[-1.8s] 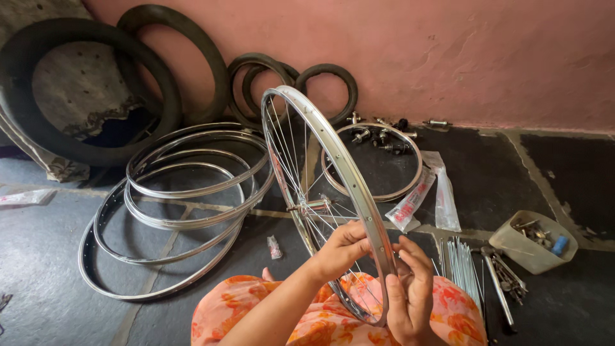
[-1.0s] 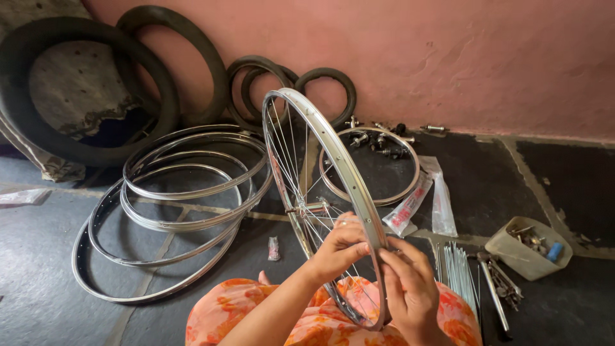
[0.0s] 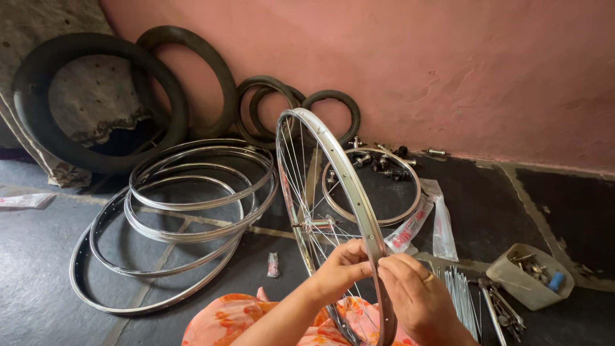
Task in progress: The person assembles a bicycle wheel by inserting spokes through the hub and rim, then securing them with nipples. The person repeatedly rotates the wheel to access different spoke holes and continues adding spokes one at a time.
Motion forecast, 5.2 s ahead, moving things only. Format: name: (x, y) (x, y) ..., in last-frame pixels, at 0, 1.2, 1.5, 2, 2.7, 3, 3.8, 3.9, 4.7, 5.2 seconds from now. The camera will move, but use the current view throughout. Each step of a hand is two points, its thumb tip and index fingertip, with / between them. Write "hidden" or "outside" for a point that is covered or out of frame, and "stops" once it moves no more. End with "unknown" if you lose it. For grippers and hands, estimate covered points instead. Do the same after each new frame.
left hand: (374, 268)/(380, 258) (369, 268)/(372, 269) (376, 269)/(376, 270) (370, 272)/(378, 277) (380, 274)/(387, 276) (371, 270)/(380, 265) (369, 270)/(379, 257) (363, 261)/(367, 255) (366, 244)/(372, 248) (365, 239)/(366, 241)
right hand: (384, 277)/(384, 265) (388, 324)/(392, 298) (390, 326)/(394, 299) (387, 324)/(391, 299) (392, 326)/(395, 301) (390, 326)/(394, 300) (389, 326)/(393, 301) (388, 326)/(393, 299) (390, 327)/(394, 302) (403, 288)/(411, 264)

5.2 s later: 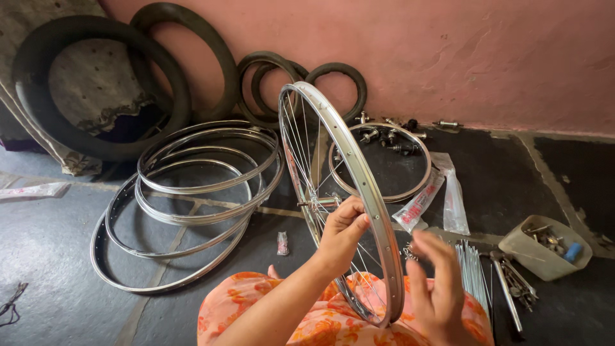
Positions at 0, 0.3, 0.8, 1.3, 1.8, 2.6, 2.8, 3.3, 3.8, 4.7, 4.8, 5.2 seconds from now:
silver spoked bicycle wheel: (337, 203) (337, 204) (338, 204) (341, 205) (338, 202) (332, 204) (331, 204) (332, 205) (337, 204) (298, 191) (295, 190) (307, 188)
left hand: (372, 217)/(373, 219) (371, 217)/(373, 216) (374, 217)/(375, 216) (394, 238)/(385, 214) (386, 248)/(383, 223) (387, 276)/(383, 231) (382, 283)/(383, 232) (368, 270)/(363, 255) (388, 278)/(394, 273) (290, 190)/(263, 147) (275, 198)/(257, 152) (290, 268)/(268, 234)
right hand: (411, 263)/(419, 240) (388, 223)/(378, 212) (389, 225)/(380, 212) (387, 185)/(378, 172) (333, 127)/(329, 125) (397, 218)/(393, 203) (409, 281)/(405, 268) (389, 288)/(384, 276) (400, 293)/(394, 281) (324, 299)/(315, 272) (364, 279)/(362, 255) (484, 304)/(494, 300)

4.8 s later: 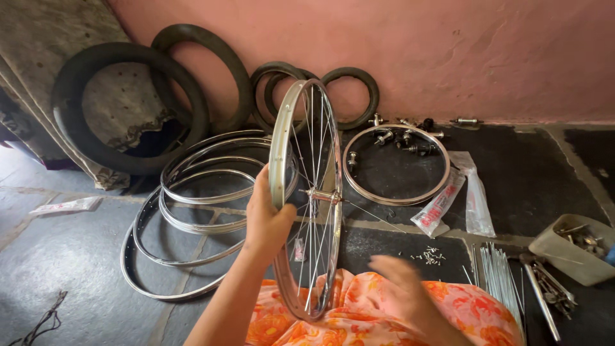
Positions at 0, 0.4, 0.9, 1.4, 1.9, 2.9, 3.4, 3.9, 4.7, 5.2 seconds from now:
silver spoked bicycle wheel: (307, 197) (320, 194) (329, 183) (340, 194) (349, 192) (350, 193) (355, 192) (356, 197) (321, 199) (325, 199)
left hand: (288, 205)/(269, 161) (306, 274)/(283, 241) (297, 219)/(293, 175) (333, 262)/(322, 221) (339, 290)/(337, 251) (342, 256)/(337, 223) (349, 257)/(349, 236) (346, 255)/(341, 236) (307, 266)/(306, 210) (305, 268)/(304, 210)
right hand: (383, 285)/(379, 260) (516, 311)/(528, 306) (480, 272)/(488, 262) (494, 283)/(504, 275) (483, 274)/(493, 268) (371, 140)/(362, 125) (376, 147)/(361, 132) (379, 121)/(365, 100) (512, 280)/(515, 268) (533, 311)/(538, 303)

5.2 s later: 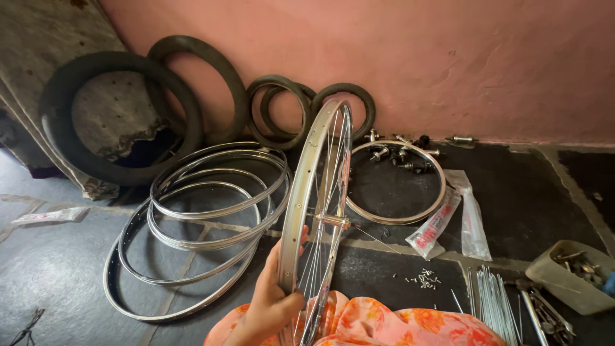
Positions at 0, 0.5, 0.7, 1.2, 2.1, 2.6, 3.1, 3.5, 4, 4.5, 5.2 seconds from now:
silver spoked bicycle wheel: (318, 220) (310, 214) (310, 203) (311, 196) (311, 196) (316, 199) (332, 209) (316, 217) (310, 220) (311, 219) (323, 216)
thin metal spoke: hidden (541, 273) (472, 287) (410, 245) (375, 229) (341, 210) (306, 200) (298, 201) (289, 202) (292, 190) hidden
left hand: (295, 294)/(296, 232) (275, 262)/(273, 211) (259, 222)/(263, 178) (244, 203)/(256, 159) (245, 207)/(255, 162) (265, 214)/(269, 171) (290, 204)/(297, 197) (286, 200)/(296, 198) (250, 187)/(248, 181) (298, 163)/(273, 171) (283, 203)/(289, 199)
right hand: (530, 337)/(535, 328) (534, 302)/(536, 293) (482, 284)/(474, 270) (430, 248)/(416, 242) (417, 246)/(404, 243) (374, 211)/(365, 209) (355, 209)/(354, 203) (346, 216)/(346, 209) (342, 218)/(341, 212) (336, 218)/(334, 211) (343, 218)/(340, 212)

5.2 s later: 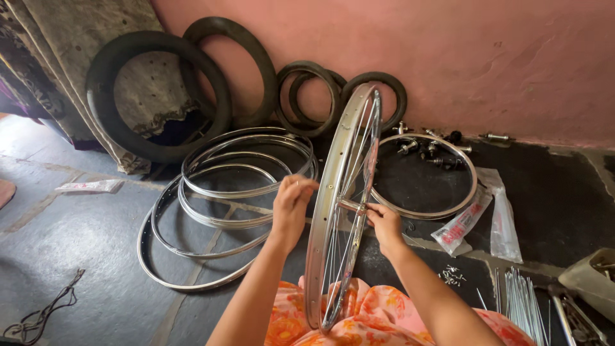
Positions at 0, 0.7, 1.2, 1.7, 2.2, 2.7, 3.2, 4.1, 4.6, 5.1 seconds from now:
silver spoked bicycle wheel: (344, 206) (341, 205) (339, 204) (342, 200) (344, 191) (350, 188) (368, 200) (379, 219) stops
left hand: (309, 189)/(316, 186) (326, 268)/(314, 228) (323, 284)/(332, 262) (323, 277)/(321, 269) (320, 261)/(318, 250) (327, 255)/(329, 243) (411, 245)/(403, 239) (415, 260)/(420, 258) (421, 252)/(426, 250) (423, 253)/(427, 251)
right hand: (365, 209)/(362, 203) (353, 213)/(344, 204) (354, 225)/(343, 215) (430, 232)/(427, 222) (421, 272)/(420, 272) (411, 258)/(409, 258) (382, 312)/(378, 307) (428, 336)/(424, 332) (451, 268)/(449, 255) (440, 263)/(439, 252)

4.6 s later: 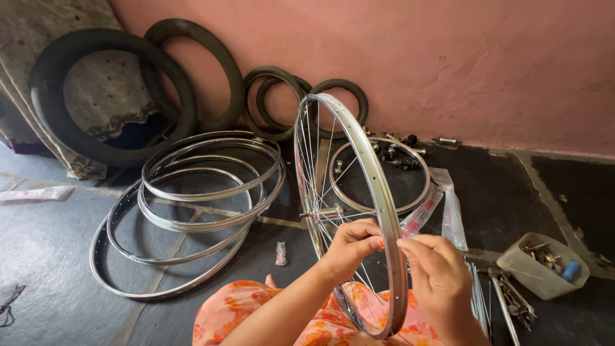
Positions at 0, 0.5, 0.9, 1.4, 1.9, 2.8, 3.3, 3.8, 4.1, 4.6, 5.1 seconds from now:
right hand: (409, 251)/(406, 238) (399, 247)/(398, 236) (396, 252)/(391, 242) (407, 270)/(410, 251) (408, 276)/(414, 255) (389, 261)/(387, 245) (391, 262)/(387, 246) (389, 255)/(387, 239) (400, 259)/(392, 242) (397, 260)/(388, 240) (397, 267)/(386, 245)

